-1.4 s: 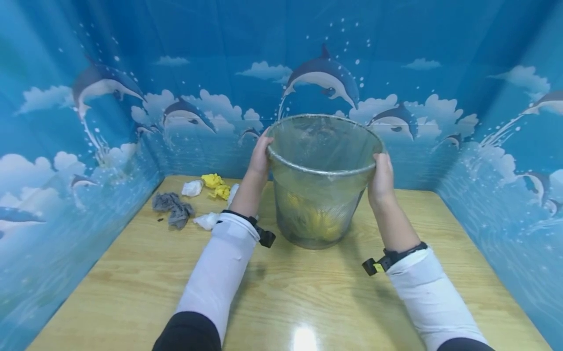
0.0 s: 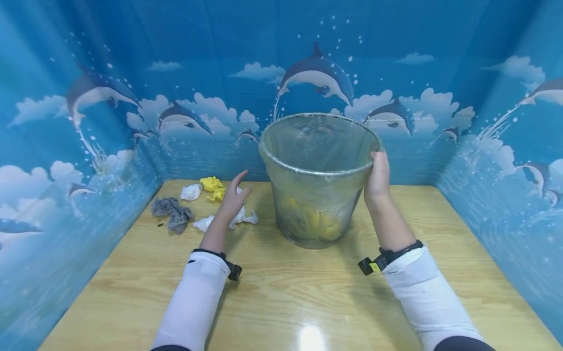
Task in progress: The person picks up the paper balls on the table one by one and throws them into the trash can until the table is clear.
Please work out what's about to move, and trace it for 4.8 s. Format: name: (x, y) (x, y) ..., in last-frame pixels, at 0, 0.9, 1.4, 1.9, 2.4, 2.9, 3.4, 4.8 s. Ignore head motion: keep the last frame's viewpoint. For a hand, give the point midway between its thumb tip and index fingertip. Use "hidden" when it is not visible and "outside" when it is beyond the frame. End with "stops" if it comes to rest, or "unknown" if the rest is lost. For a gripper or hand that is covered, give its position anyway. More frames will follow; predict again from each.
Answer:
white crumpled paper ball: (245, 217) (245, 217) (252, 222) (251, 222) (248, 212) (244, 189) (238, 172) (264, 123)
left hand: (248, 176) (248, 215) (251, 222) (250, 223) (248, 213) (245, 189) (240, 169) (267, 120)

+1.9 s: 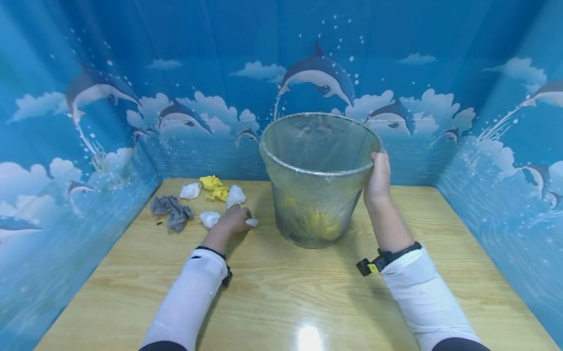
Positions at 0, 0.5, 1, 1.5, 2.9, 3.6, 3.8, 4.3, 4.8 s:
white crumpled paper ball: (251, 221) (247, 211) (244, 189) (238, 171) (265, 122) (312, 121) (323, 127) (331, 140) hidden
left hand: (249, 223) (248, 212) (245, 188) (240, 169) (268, 119) (312, 119) (323, 126) (333, 138) (334, 134)

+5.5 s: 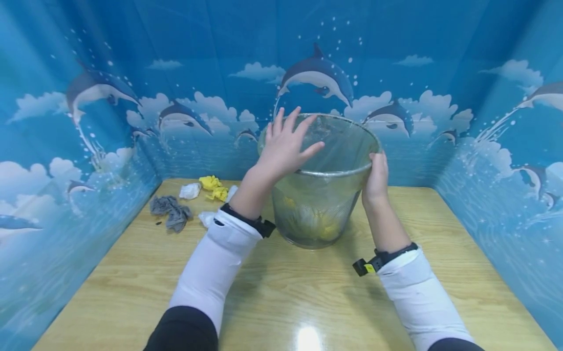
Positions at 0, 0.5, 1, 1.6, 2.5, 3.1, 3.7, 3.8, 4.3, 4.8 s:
white crumpled paper ball: (207, 218) (207, 218) (207, 218) (207, 218) (207, 218) (219, 219) (218, 222) (220, 222) stops

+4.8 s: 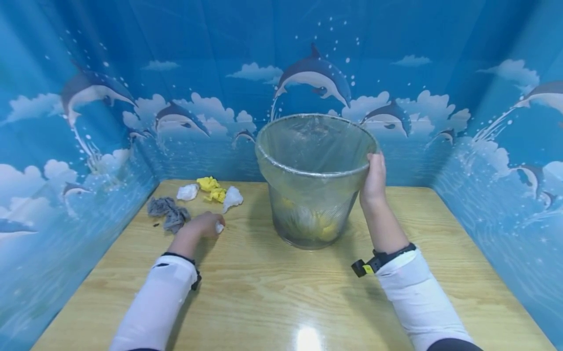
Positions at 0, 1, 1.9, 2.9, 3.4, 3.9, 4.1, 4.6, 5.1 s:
white crumpled paper ball: (219, 227) (217, 205) (222, 160) (263, 124) (293, 133) (300, 138) (300, 139) hidden hidden
left hand: (218, 233) (219, 205) (228, 158) (276, 121) (306, 133) (313, 135) (313, 136) (315, 129) (314, 128)

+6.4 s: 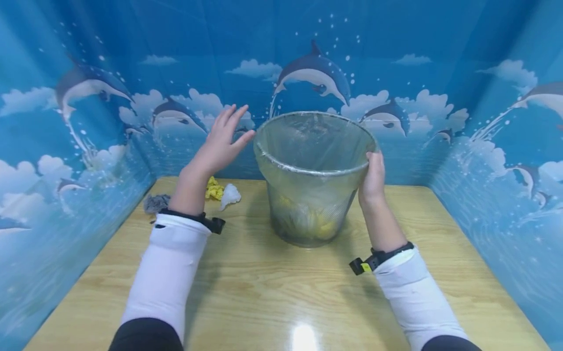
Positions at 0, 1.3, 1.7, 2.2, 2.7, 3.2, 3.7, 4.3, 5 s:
gray crumpled paper ball: (172, 219) (172, 219) (172, 219) (184, 212) (187, 213) (188, 214) (188, 213) (185, 211) (191, 196)

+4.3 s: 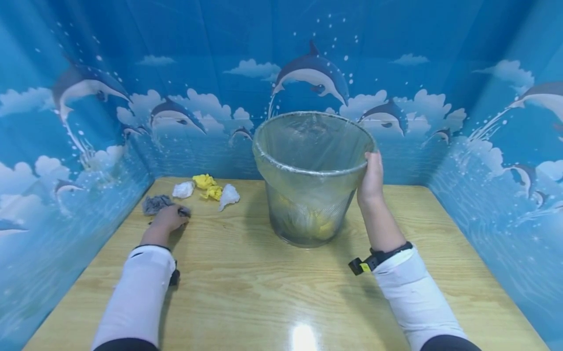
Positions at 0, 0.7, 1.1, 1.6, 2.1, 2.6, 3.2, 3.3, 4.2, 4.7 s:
gray crumpled paper ball: (184, 212) (189, 197) (193, 175) (207, 143) (243, 117) (276, 113) (305, 122) (308, 126) hidden hidden
left hand: (182, 214) (189, 197) (195, 173) (211, 139) (246, 115) (281, 113) (310, 122) (312, 125) (320, 126) unknown

